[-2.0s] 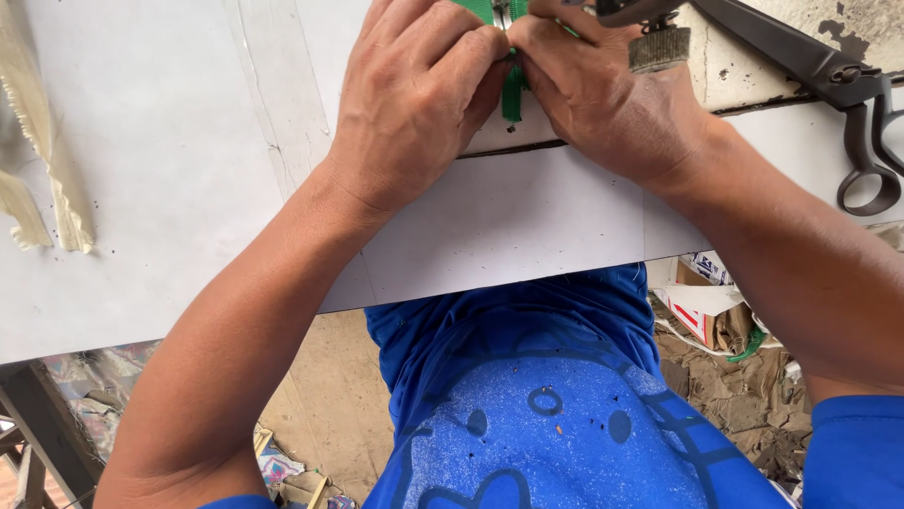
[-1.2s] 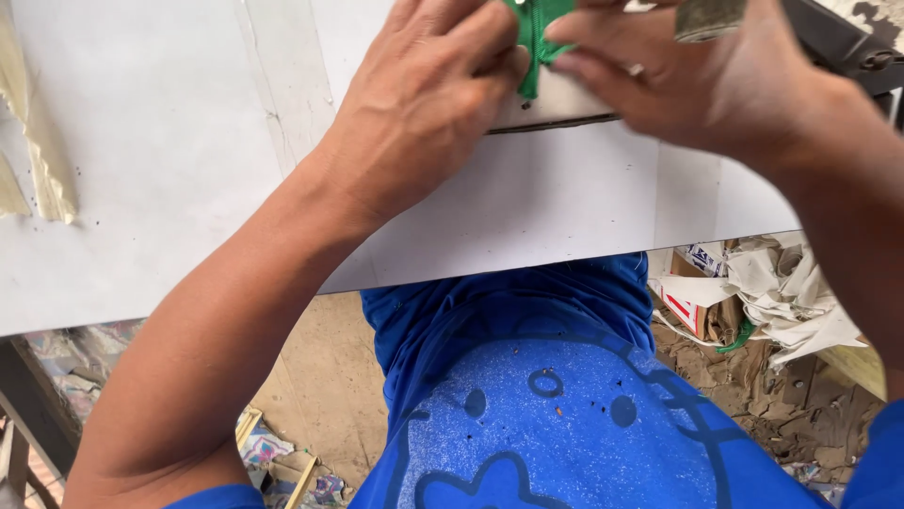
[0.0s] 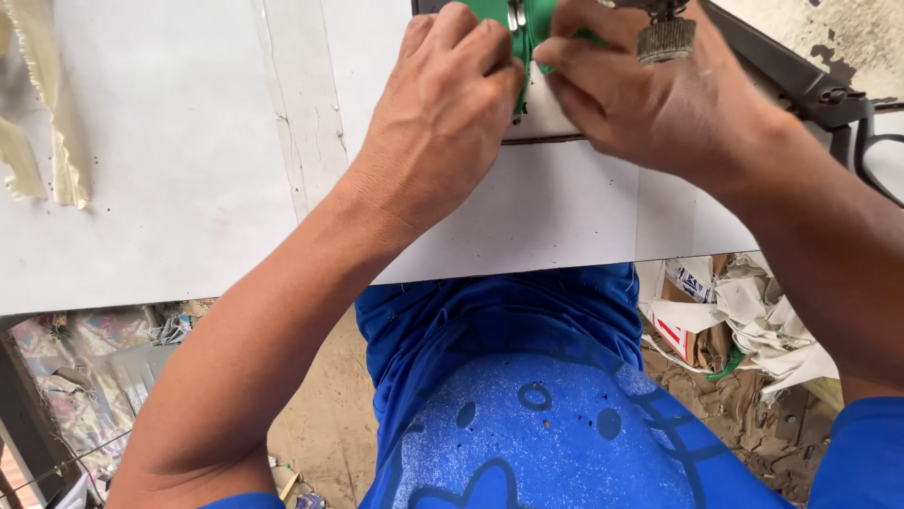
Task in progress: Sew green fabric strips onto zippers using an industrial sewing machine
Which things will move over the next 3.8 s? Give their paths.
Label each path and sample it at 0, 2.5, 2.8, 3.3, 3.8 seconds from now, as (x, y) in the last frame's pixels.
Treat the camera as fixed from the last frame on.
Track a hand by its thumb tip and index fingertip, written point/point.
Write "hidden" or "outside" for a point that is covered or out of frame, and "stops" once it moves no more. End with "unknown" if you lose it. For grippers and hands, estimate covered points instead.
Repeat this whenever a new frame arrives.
green fabric piece with zipper: (520, 21) (545, 16) (534, 5) outside outside
left hand: (507, 79)/(498, 99) (506, 20)/(508, 45) (509, 36)/(502, 61) (497, 46)/(496, 58) (499, 46)/(509, 64)

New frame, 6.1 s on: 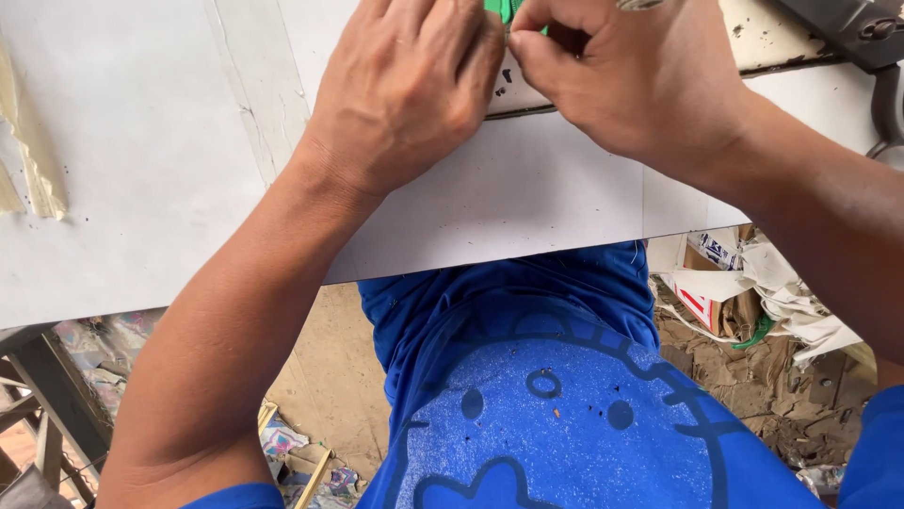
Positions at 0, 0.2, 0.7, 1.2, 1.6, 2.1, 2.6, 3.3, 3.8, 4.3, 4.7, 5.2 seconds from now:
green fabric piece with zipper: (501, 9) (510, 14) (493, 4) outside outside outside outside outside outside outside outside outside
large black scissors: (867, 33) (867, 33) (867, 33) (745, 12) (691, 21) (580, 24) (580, 26) (597, 8) (582, 11) (575, 25) outside outside
left hand: (482, 13)/(465, 54) (502, 25)/(475, 64) (532, 128)/(485, 41) (520, 118)/(485, 43) (511, 126)/(481, 42) (508, 126)/(491, 47) (505, 122)/(488, 52) (458, 83)/(481, 45) (451, 56)/(459, 60) (452, 61)/(453, 59) (462, 62)/(451, 68) (463, 61)/(473, 40)
right hand: (523, 28)/(531, 56) (538, 12)/(596, 49) (561, 62)/(534, 34) (688, 22)/(690, 14) (643, 38)/(621, 2) (614, 20)/(588, 2) (602, 26)/(590, 5) (644, 17)/outside outside (637, 28)/(611, 0) (590, 29)/(583, 22) (511, 73)/(505, 36)

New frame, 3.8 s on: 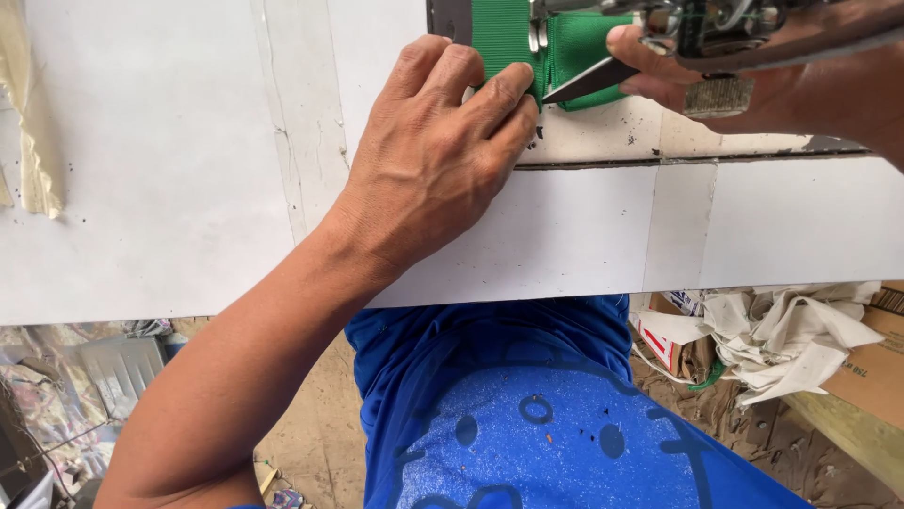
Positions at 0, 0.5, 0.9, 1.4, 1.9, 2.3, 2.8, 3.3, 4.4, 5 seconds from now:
green fabric piece with zipper: (530, 45) (511, 37) (529, 29) (536, 2) outside (565, 12) (567, 11) (323, 110) (297, 97) (306, 56)
large black scissors: (614, 72) (614, 86) (835, 87) stops
left hand: (510, 101)/(516, 105) (513, 106)/(511, 103) (520, 108)/(507, 111) (523, 108)/(532, 89) (511, 71)/(538, 29) (496, 69)/(533, 25) (495, 52)/(516, 33) (520, 89)/(497, 91) (516, 91)/(502, 88) (501, 78)/(522, 61)
right hand: (682, 26)/(642, 22) (663, 95)/(645, 68) (638, 95)/(630, 87) (557, 122)/(557, 88) (555, 95)/(565, 50) (555, 91)/(566, 48) (562, 92)/(570, 43) (616, 79)/(598, 77) (542, 192)/(556, 88) (557, 179)/(563, 82)

